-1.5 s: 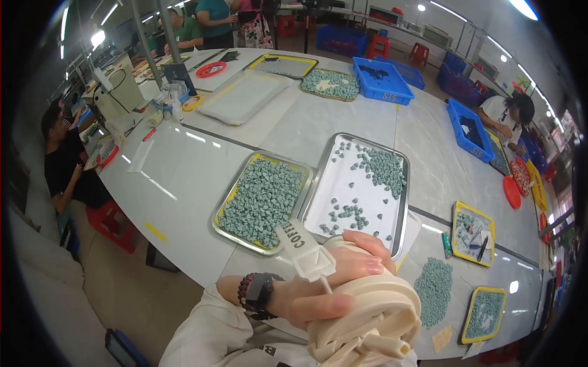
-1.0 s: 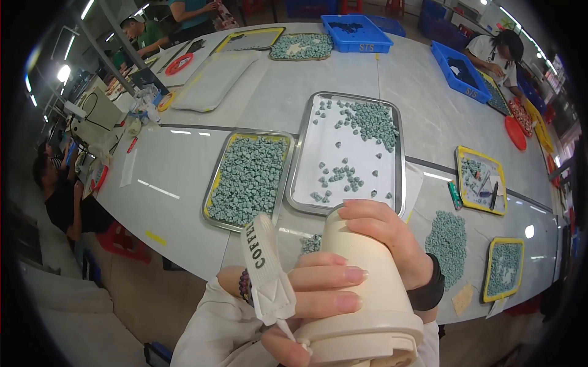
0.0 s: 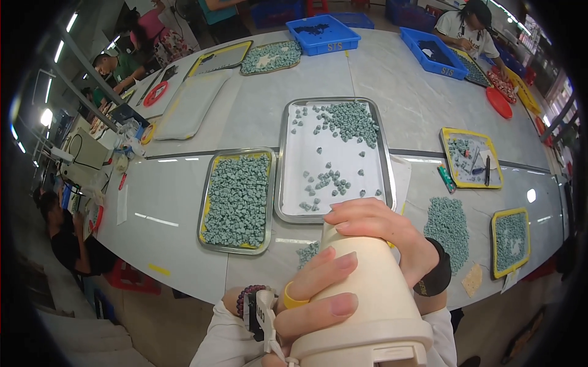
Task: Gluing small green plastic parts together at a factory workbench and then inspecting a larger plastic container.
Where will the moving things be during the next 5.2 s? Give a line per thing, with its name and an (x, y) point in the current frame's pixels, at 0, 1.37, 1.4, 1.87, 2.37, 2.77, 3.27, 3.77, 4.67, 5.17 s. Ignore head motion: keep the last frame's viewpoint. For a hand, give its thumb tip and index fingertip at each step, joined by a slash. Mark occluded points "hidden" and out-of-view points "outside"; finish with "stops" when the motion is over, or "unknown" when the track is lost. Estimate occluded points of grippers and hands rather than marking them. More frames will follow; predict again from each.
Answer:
cream lidded coffee tumbler with strap: (366, 303) (374, 294) stops
left hand: outside/(318, 307) (355, 331)/(324, 323) (356, 332)/(323, 323) (350, 332)/(309, 316) (343, 333)/(301, 316) (350, 329)/(311, 319) (346, 340)/(307, 315) (271, 346)/(339, 268) (269, 353)/(339, 276) (267, 353)/(345, 281)
right hand: (361, 284)/(338, 228) (374, 279)/(350, 220) (374, 279)/(350, 220) unknown

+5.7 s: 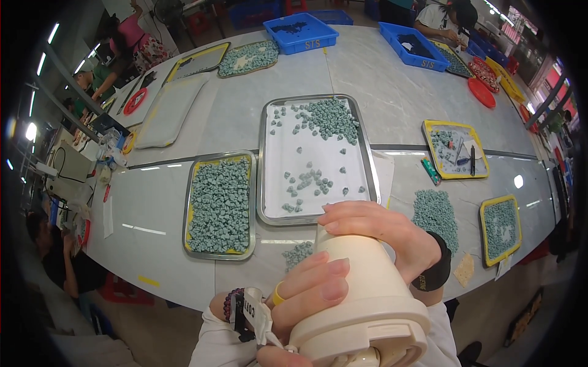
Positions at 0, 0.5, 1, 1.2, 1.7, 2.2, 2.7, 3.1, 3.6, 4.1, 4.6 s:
left hand: outside/(326, 292) outside/(323, 309) (343, 344)/(311, 340) (337, 348)/(310, 345) (261, 365)/(322, 288) (264, 364)/(324, 291) outside/(330, 302) (345, 342)/(352, 299) (334, 351)/(347, 321) outside/(332, 280) (264, 359)/(348, 279)

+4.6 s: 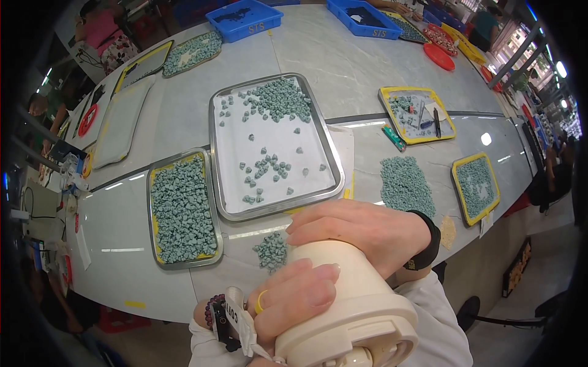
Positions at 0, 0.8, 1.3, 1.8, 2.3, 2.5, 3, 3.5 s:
left hand: outside/(319, 274) outside outside outside outside outside (350, 336)/(334, 308) outside

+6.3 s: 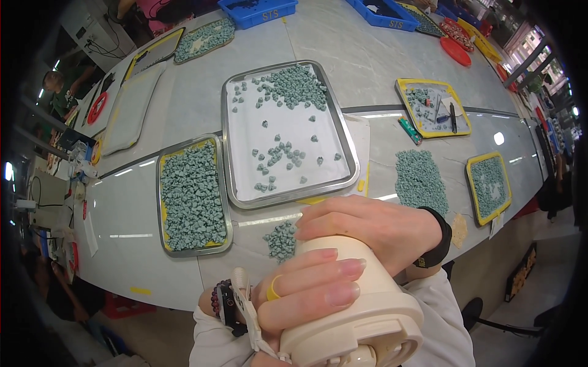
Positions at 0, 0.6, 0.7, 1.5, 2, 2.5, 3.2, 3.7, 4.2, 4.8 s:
left hand: (361, 337)/(354, 293) (359, 335)/(351, 298) (359, 335)/(350, 297) outside/(332, 308) (359, 337)/(352, 293) (363, 336)/(352, 292) (355, 339)/(354, 296) (351, 338)/(352, 293) stops

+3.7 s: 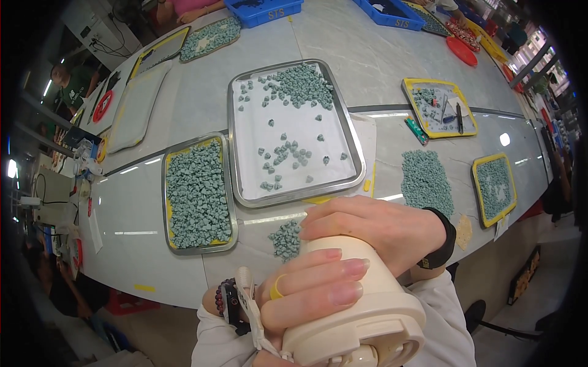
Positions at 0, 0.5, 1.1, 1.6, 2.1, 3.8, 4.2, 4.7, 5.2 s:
left hand: (354, 339)/(356, 294) (358, 336)/(359, 292) (357, 337)/(359, 291) (365, 337)/(355, 293) (364, 339)/(360, 289) (363, 342)/(355, 313) (363, 335)/(361, 295) (345, 360)/(340, 357) outside/(304, 326)

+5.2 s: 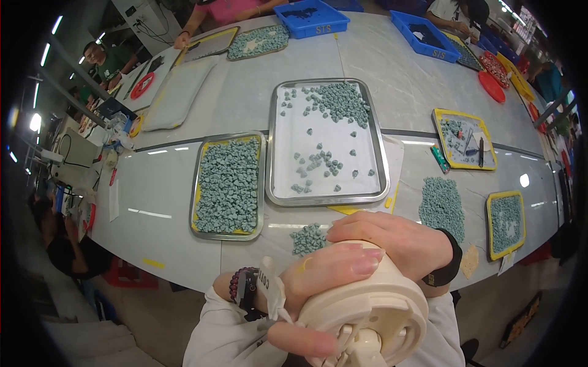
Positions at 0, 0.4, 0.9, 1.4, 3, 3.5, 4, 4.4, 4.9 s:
cream lidded coffee tumbler with strap: (365, 301) (350, 257) (353, 259) (363, 291) (365, 282) (366, 286) stops
left hand: (356, 364)/(332, 292) (359, 314)/(317, 219) (361, 313)/(315, 231) (371, 321)/(326, 279) (330, 339)/(324, 301) (370, 340)/(333, 342) (361, 345)/(338, 343) (365, 340)/(337, 326) (355, 345)/(335, 344)
right hand: (361, 292)/(336, 246) (354, 295)/(333, 245) (363, 306)/(331, 243) (355, 313)/(315, 259) (364, 272)/(347, 237) (364, 272)/(345, 238) (364, 273)/(346, 239) (364, 280)/(344, 237) (364, 275)/(344, 239)

